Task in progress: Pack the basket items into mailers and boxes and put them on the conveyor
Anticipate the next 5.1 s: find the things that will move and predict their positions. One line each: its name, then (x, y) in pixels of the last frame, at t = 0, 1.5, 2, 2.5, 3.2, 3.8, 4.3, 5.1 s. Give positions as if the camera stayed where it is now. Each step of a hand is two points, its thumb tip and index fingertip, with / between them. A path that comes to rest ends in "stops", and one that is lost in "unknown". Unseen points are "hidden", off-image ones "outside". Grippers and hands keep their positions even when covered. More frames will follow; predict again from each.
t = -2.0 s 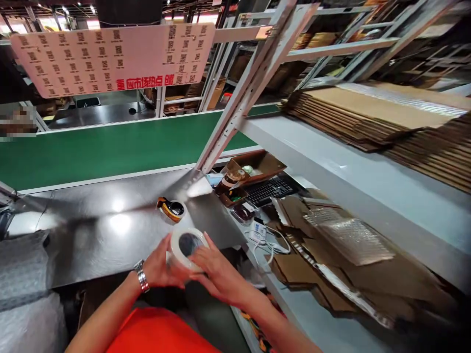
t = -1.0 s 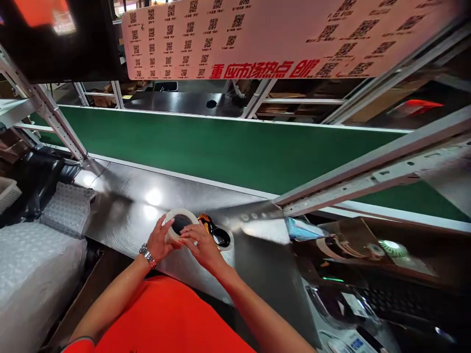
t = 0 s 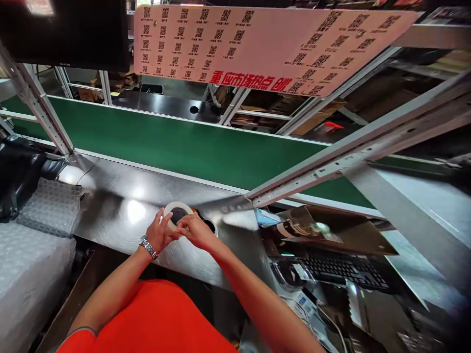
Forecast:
left hand: (174, 237)/(171, 215) (169, 228)/(174, 218) (170, 227)/(172, 223) (180, 231)/(176, 227) (182, 233)/(181, 231) (190, 239)/(188, 235) (186, 237)/(185, 235) (175, 237)/(174, 235)
right hand: (177, 229)/(179, 234) (176, 229)/(177, 225) (176, 228)/(178, 230) (177, 229)/(178, 228) (191, 215)/(192, 215) (193, 216)/(193, 219) (185, 212)/(179, 204) (178, 210)/(178, 214)

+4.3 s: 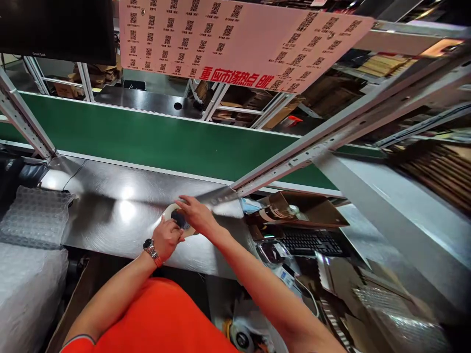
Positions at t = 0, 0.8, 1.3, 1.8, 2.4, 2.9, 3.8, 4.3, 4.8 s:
left hand: (183, 235)/(182, 233) (173, 236)/(171, 234) (172, 237)/(171, 235) (166, 223)/(167, 219) (167, 225)/(170, 224) (164, 230)/(168, 229) (175, 237)/(158, 207) (170, 227)/(168, 224) (173, 238)/(164, 213)
right hand: (180, 209)/(174, 202) (174, 208)/(173, 212) (171, 209)/(172, 211) (181, 220)/(177, 219) (178, 227)/(176, 229) (177, 232)/(178, 237) (176, 234)/(177, 237) (149, 215)/(150, 217) (182, 179)/(191, 184)

